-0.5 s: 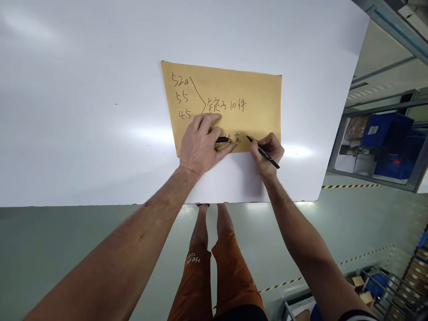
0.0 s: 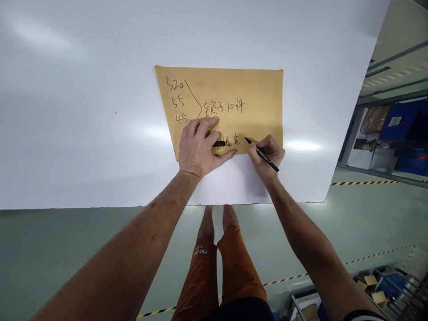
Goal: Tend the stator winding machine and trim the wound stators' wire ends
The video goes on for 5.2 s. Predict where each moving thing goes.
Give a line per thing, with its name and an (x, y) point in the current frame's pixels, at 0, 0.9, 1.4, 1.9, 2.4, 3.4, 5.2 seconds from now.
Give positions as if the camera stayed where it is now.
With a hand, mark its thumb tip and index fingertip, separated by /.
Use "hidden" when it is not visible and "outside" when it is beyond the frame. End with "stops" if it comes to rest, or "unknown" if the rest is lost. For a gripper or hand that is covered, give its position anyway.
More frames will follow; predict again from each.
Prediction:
yellow envelope with handwriting: (223, 110) (223, 110) (223, 110) (223, 110) (223, 110) (223, 110) (171, 196)
black marker pen: (263, 155) (271, 150) (267, 154) (271, 154) (266, 154) (256, 164) (220, 206)
left hand: (232, 151)/(219, 143) (233, 151)/(215, 144) (232, 151)/(215, 145) (231, 151)/(216, 145) (231, 151)/(215, 145) (229, 144)/(216, 145) outside
right hand: (251, 144)/(263, 153) (256, 139)/(269, 150) (254, 145)/(267, 152) (256, 143)/(268, 151) (251, 145)/(262, 153) (237, 157)/(250, 163) (171, 213)/(202, 198)

